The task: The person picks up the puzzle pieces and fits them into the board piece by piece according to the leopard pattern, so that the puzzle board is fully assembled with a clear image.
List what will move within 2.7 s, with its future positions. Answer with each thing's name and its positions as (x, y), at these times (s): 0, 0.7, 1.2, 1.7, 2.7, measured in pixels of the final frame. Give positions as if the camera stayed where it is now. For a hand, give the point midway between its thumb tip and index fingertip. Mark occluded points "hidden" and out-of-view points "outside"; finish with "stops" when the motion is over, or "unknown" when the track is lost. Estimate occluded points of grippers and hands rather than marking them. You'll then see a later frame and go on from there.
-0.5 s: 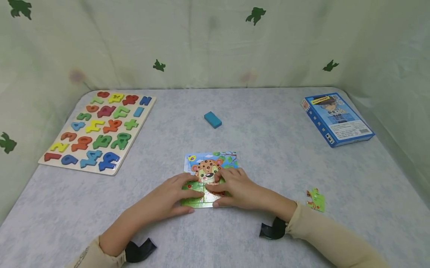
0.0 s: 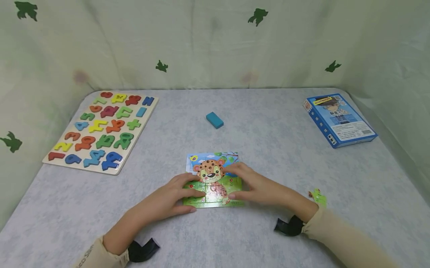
right hand: (219, 183) (299, 180) (310, 195) (310, 199) unknown

